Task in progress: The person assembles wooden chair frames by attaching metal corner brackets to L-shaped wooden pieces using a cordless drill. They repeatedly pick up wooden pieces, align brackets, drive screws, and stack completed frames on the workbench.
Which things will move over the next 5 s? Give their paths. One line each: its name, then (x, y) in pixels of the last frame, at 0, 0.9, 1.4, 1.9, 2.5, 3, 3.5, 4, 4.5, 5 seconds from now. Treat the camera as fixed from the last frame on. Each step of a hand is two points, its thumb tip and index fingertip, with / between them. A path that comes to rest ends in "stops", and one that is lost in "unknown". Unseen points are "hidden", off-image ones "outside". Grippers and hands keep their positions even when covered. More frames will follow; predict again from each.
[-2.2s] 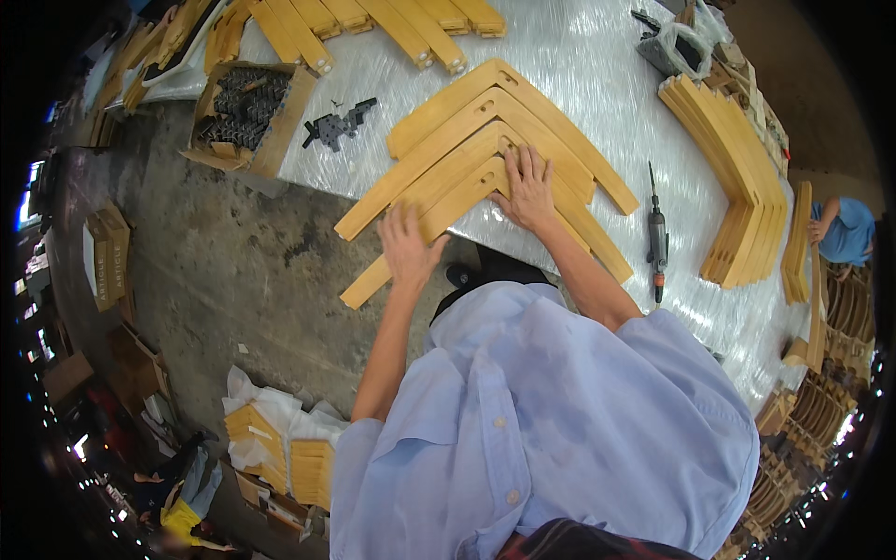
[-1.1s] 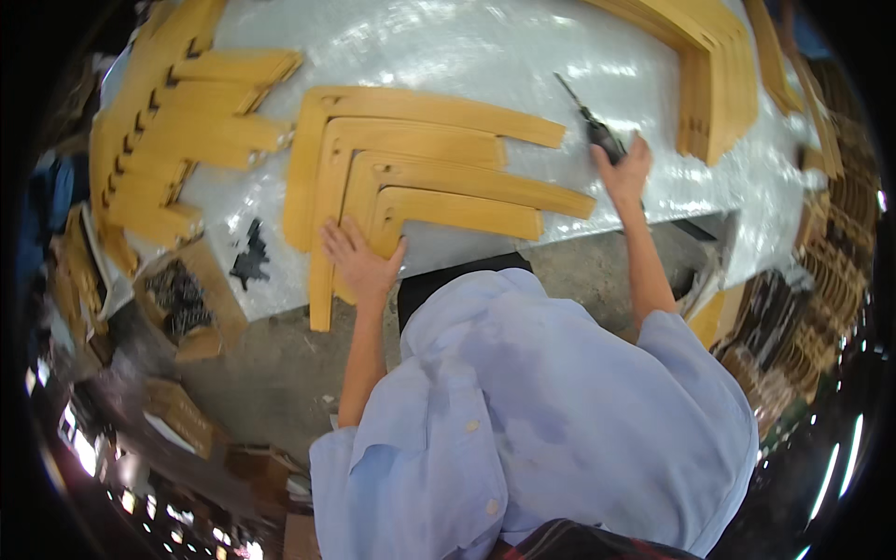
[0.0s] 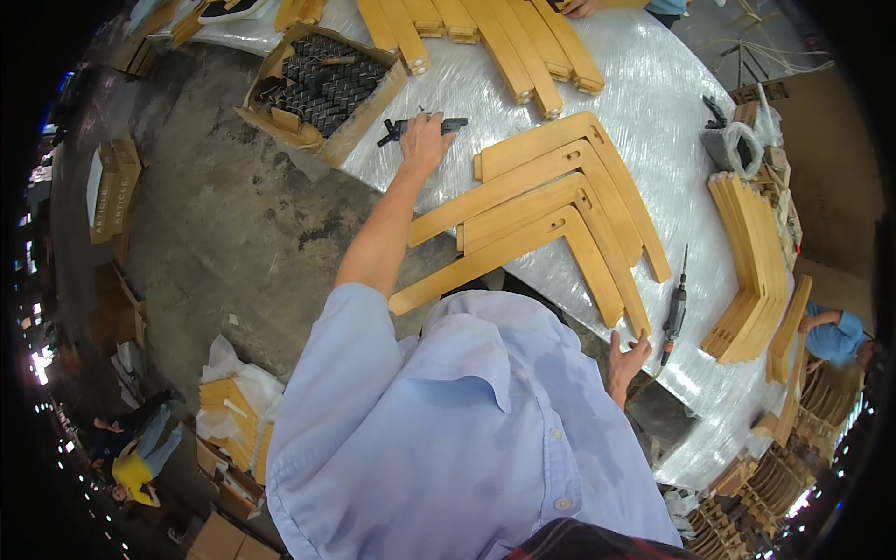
black metal corner bracket: hidden hidden (556, 185) (598, 136) (585, 135) stops
black metal corner bracket: hidden hidden (548, 175) (536, 212) (526, 229) (526, 227) (538, 202) (581, 167) stops
left hand: (451, 137)/(441, 116) (458, 129)/(451, 121) (544, 174)/(548, 176) (523, 201)/(528, 206) (512, 219)/(515, 221) (514, 218)/(517, 220) (526, 197)/(534, 198) (518, 206)/(518, 203) (494, 208)/(496, 205) (455, 147)/(448, 135)
right hand: (616, 334)/(646, 328) (609, 270)/(623, 257) (566, 194)/(562, 187) (601, 145)/(599, 140) (587, 142)/(590, 139) (585, 142)/(588, 140) (558, 188)/(551, 186) (584, 173)/(584, 165) (582, 172)/(584, 169) (584, 189)/(593, 178)

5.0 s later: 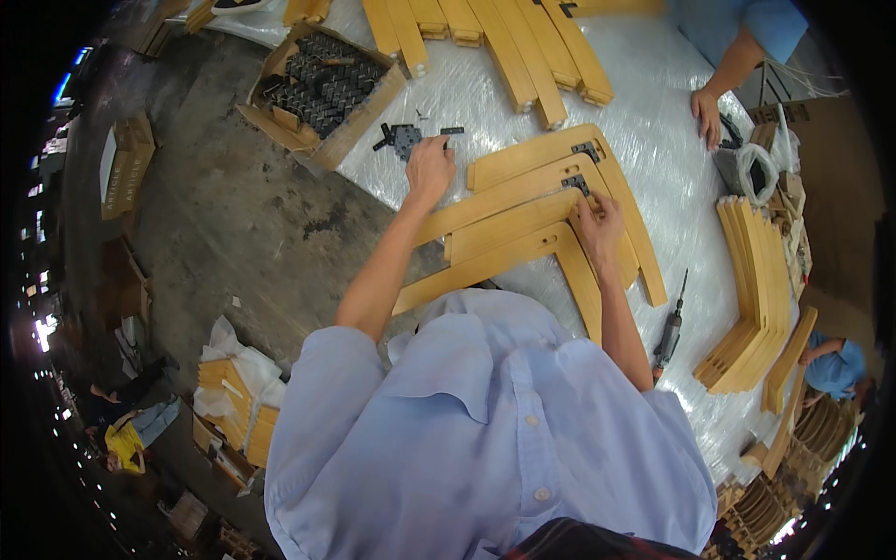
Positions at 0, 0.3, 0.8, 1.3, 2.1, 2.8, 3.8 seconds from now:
black metal corner bracket: (449, 132) (449, 132) (463, 142) (458, 142) (551, 234) (569, 235) (569, 209)
left hand: (452, 153)/(445, 141) (448, 141)/(446, 135) (452, 145)/(448, 132) (456, 149)/(444, 139) (514, 212)/(511, 199) (433, 174)/(419, 163) (435, 180)/(419, 176)
right hand: (582, 203)/(593, 192) (585, 240)/(592, 232) (566, 227)/(571, 219) (560, 225)/(562, 218) (558, 232)/(552, 224) (578, 241)/(572, 232) (578, 223)/(584, 212)

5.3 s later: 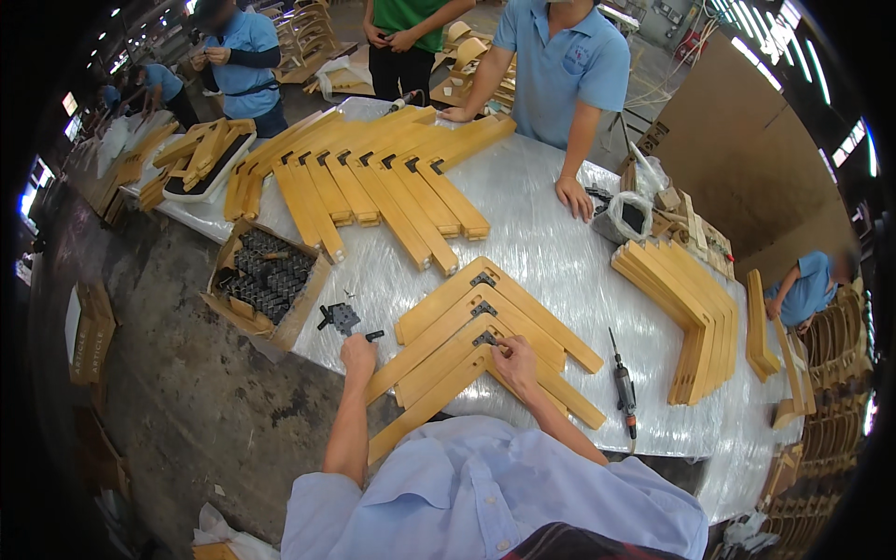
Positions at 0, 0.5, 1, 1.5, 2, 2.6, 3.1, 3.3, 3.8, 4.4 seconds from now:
black metal corner bracket: (372, 336) (375, 334) (449, 367) (454, 377) (459, 374) (460, 385) (460, 370) (469, 378) (490, 376) (482, 370)
left hand: (372, 345)/(362, 346) (381, 342)/(371, 350) (468, 371)/(469, 380) (470, 377)/(471, 384) (461, 372)/(465, 380) (462, 364)/(474, 368) (456, 369)/(464, 365) (462, 375)/(472, 370) (440, 382)/(443, 378) (443, 391)/(443, 386)
right hand: (492, 349)/(497, 344) (481, 353)/(482, 346) (465, 355)/(455, 360) (471, 367)/(466, 365) (473, 376)/(470, 370) (465, 379)/(464, 374) (481, 363)/(479, 359) (482, 372)/(477, 372) (506, 375)/(504, 374) (494, 377)/(498, 370)

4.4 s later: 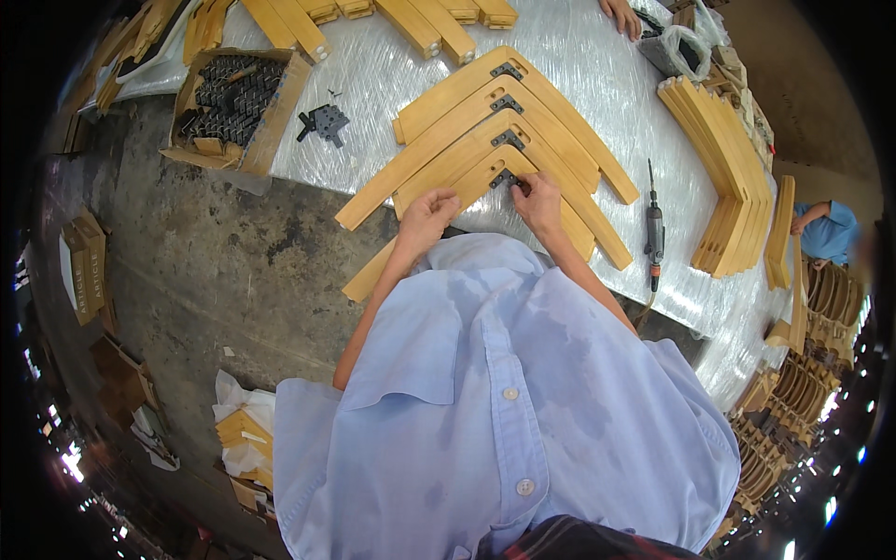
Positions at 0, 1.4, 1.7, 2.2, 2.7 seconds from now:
grey electric screwdriver drill: (654, 230) (654, 230) (652, 221) (653, 220) (618, 234)
left hand: (455, 200)/(454, 195) (465, 234)/(464, 227) (481, 235)/(473, 223) (549, 258)/(535, 243) (615, 211)/(601, 217)
right hand: (515, 187)/(519, 179) (615, 248)/(629, 244) (646, 243)/(664, 237) (644, 231)/(647, 233) (616, 254)/(625, 243)

